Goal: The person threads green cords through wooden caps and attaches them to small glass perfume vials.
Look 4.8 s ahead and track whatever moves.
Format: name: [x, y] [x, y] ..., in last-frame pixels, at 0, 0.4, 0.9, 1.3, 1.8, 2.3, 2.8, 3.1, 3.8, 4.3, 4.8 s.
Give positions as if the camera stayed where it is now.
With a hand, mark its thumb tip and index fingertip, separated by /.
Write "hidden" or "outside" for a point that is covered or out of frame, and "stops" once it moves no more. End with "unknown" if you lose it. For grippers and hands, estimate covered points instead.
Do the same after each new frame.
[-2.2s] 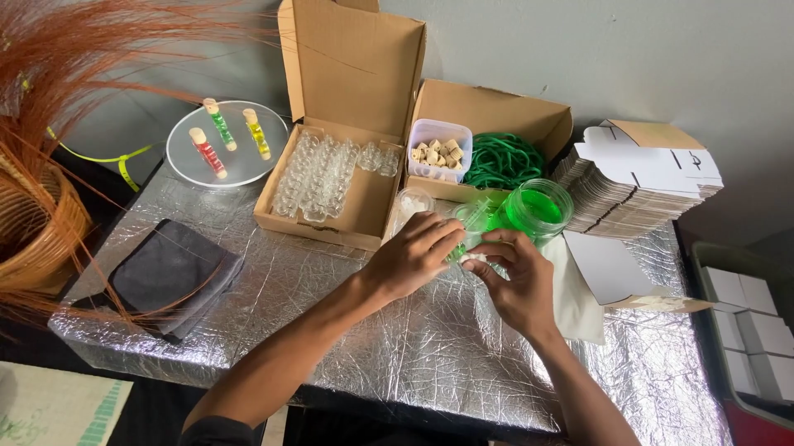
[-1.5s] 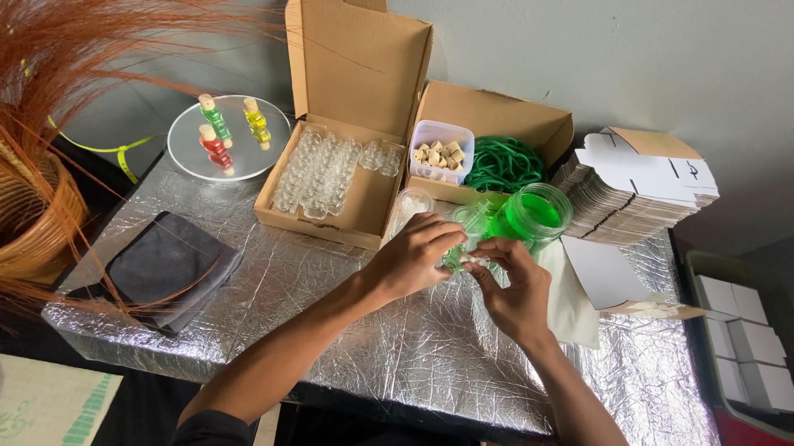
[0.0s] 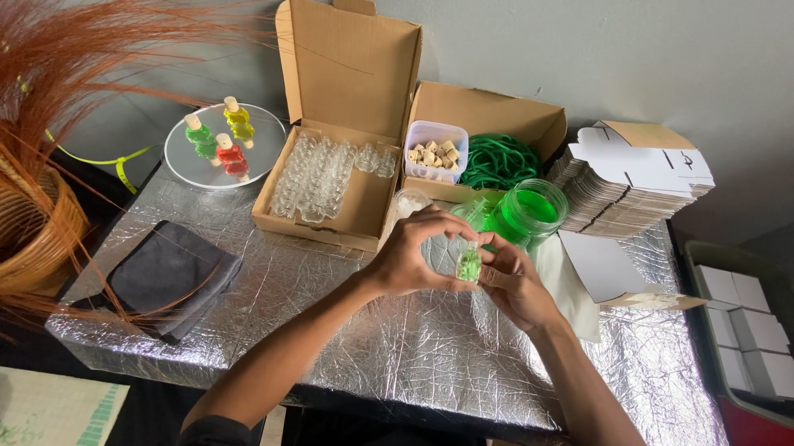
small glass vial of green perfume: [468, 265] [461, 262] [456, 251] [455, 257] [455, 257] [452, 251] [468, 261] [461, 259] [448, 252] [448, 257] [455, 260]
small wad of white tissue: [481, 275] [479, 273] [471, 259] [473, 252] [474, 256] [467, 263] [481, 264] [483, 260] [465, 261] hidden hidden
left hand: [474, 290]/[474, 241] [470, 283]/[469, 236] [459, 263]/[457, 227] [463, 270]/[463, 236] [457, 264]/[464, 237] [451, 261]/[460, 233] [473, 277]/[476, 238] [464, 275]/[468, 236] [450, 263]/[456, 235] [449, 263]/[461, 239] [456, 265]/[465, 244]
right hand: [478, 270]/[477, 248] [483, 263]/[490, 242] [460, 268]/[474, 249] [467, 259]/[472, 247] [471, 258]/[467, 254] [462, 265]/[460, 263] [482, 267]/[477, 247] [482, 260]/[488, 251] [464, 264]/[463, 259] [465, 257]/[455, 257] [474, 250]/[469, 248]

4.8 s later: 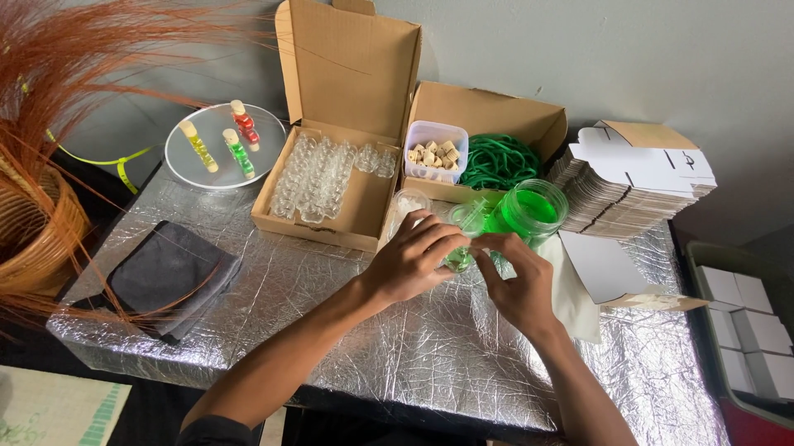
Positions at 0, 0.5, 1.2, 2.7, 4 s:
small glass vial of green perfume: [458, 259] [455, 254] [443, 244] [437, 261] [440, 246]
small wad of white tissue: hidden hidden [453, 255] [468, 262] [444, 254]
left hand: [458, 264]/[468, 243] [450, 253]/[464, 240] [459, 260]/[446, 223] [463, 274]/[458, 254] [444, 228]/[460, 238]
right hand: [477, 249]/[471, 247] [472, 250]/[470, 248] [458, 260]/[454, 261] [473, 256]/[474, 250] [452, 265]/[444, 263]

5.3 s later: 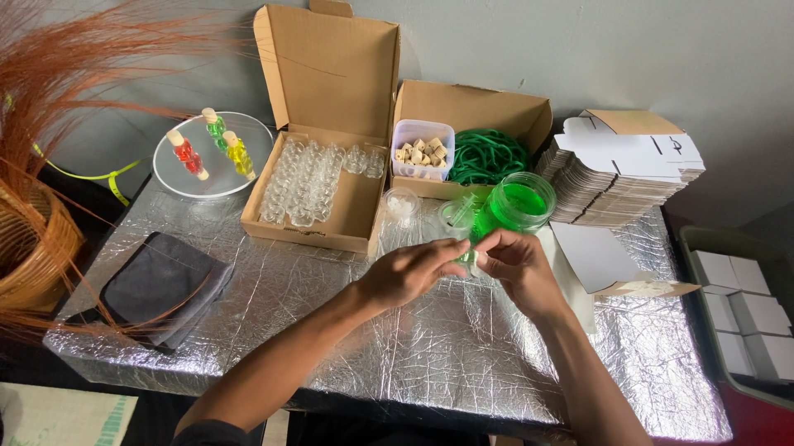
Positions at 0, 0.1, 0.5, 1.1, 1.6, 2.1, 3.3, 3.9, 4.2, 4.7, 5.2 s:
small glass vial of green perfume: [465, 256] [468, 265] [463, 249] [457, 244] [454, 237] [451, 231] [452, 232] [443, 239] [444, 242] [442, 249] [443, 239]
small wad of white tissue: [476, 263] [476, 275] [475, 252] [474, 257] [472, 252] [473, 237] [469, 235] [452, 249] [451, 254] [449, 262] [466, 248]
left hand: [454, 277]/[460, 255] [447, 269]/[462, 262] [454, 258]/[466, 245] [464, 266]/[467, 209] [462, 256]/[460, 219] [454, 244]/[452, 213] [445, 235]/[453, 210] [451, 252]/[449, 223] [447, 247]/[440, 215] [449, 264]/[447, 225] [450, 250]/[446, 210]
right hand: [468, 257]/[470, 253] [473, 266]/[468, 263] [481, 244]/[473, 238] [472, 243]/[461, 235] [474, 241]/[464, 235] [469, 242]/[473, 223] [471, 237]/[468, 229] [462, 249]/[453, 248] [469, 243]/[458, 247] [460, 255]/[450, 266] [473, 244]/[466, 251]

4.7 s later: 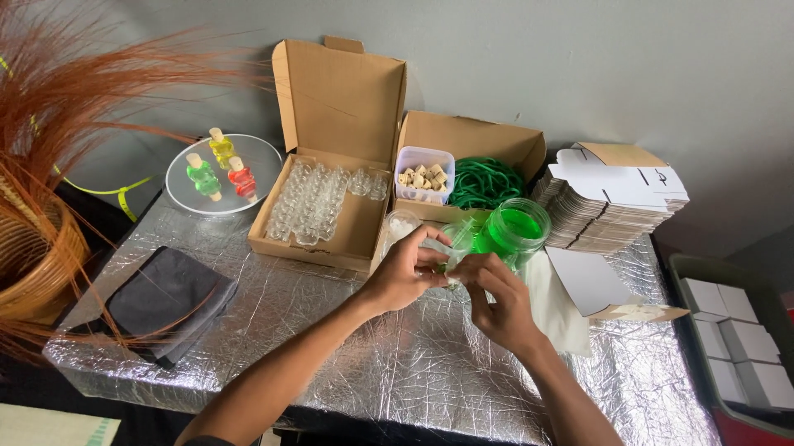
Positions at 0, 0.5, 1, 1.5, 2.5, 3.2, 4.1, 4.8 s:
small wad of white tissue: [452, 278] [468, 265] [459, 269] [463, 269] hidden [455, 275] [456, 294] [458, 264]
left hand: [451, 281]/[449, 243] [452, 267]/[448, 229] [439, 262]/[444, 242] [449, 263]/[455, 250] [445, 263]/[444, 242] [451, 267]/[457, 227] [447, 286]/[458, 252] [450, 279]/[446, 254]
right hand: [462, 272]/[452, 281] [474, 262]/[468, 267] [456, 272]/[459, 262] [462, 264]/[456, 259] [442, 290]/[432, 286] [461, 263]/[442, 264] [450, 282]/[450, 277] [456, 271]/[457, 264]

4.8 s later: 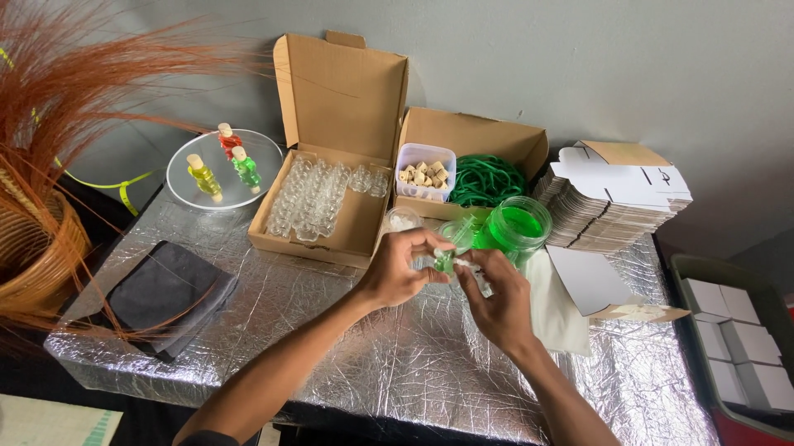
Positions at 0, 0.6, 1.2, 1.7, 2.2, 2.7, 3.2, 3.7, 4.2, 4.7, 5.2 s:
small glass vial of green perfume: [443, 261] [444, 262] [447, 261] [445, 255] [455, 274] [457, 270] [461, 253] [454, 256] [450, 254] [450, 274] [439, 252]
small wad of white tissue: [462, 263] [456, 272] [456, 276] [460, 267] [470, 261] [460, 292] [470, 270] [474, 264] [478, 259] [460, 262] [449, 275]
left hand: [454, 278]/[450, 252] [458, 282]/[455, 255] [454, 280]/[455, 254] [452, 277]/[451, 254] [461, 295]/[462, 273] [464, 284]/[471, 256] [457, 264]/[459, 227] [454, 272]/[457, 216] [454, 268]/[464, 226] [440, 279]/[463, 246] [432, 267]/[451, 229]
right hand: [459, 270]/[461, 263] [453, 276]/[450, 273] [456, 274]/[450, 274] [457, 271]/[454, 265] [466, 263]/[468, 256] [474, 276]/[446, 250] [473, 257]/[462, 250] [456, 276]/[460, 248] [477, 266]/[477, 248] [461, 267]/[454, 266] [447, 275]/[440, 273]

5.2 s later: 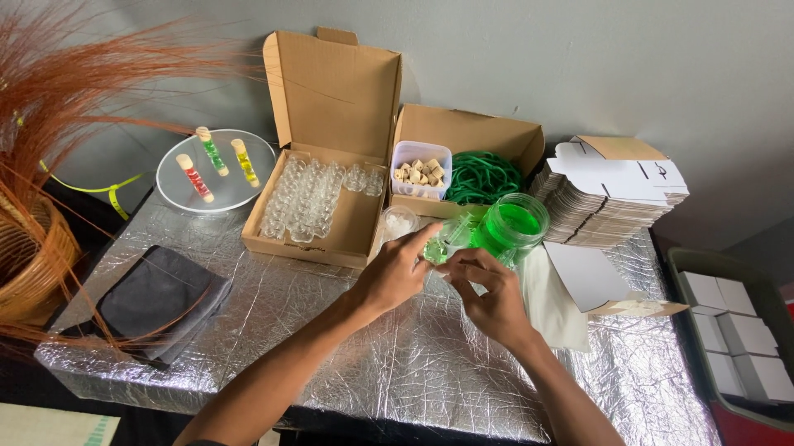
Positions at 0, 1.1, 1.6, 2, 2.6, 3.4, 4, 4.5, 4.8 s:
small glass vial of green perfume: [435, 250] [445, 257] [435, 262] [435, 263] [437, 255] [447, 257] [441, 253] [447, 262] [446, 260]
small wad of white tissue: [447, 274] [470, 258] [448, 271] [440, 281] [453, 265] [456, 278] [465, 258] [457, 271] [463, 266]
left hand: [429, 265]/[447, 227] [447, 274]/[449, 236] [445, 277]/[431, 246] [447, 276]/[434, 250] [443, 269]/[432, 242] [466, 290]/[459, 241] [446, 270]/[450, 243] [452, 266]/[454, 245] [452, 265]/[452, 244]
right hand: [444, 274]/[437, 272] [474, 244]/[464, 246] [443, 275]/[445, 266] [438, 285]/[438, 281] [454, 268]/[451, 264] [453, 267]/[447, 267] [455, 267]/[461, 240] [450, 275]/[459, 245] [450, 274]/[459, 249]

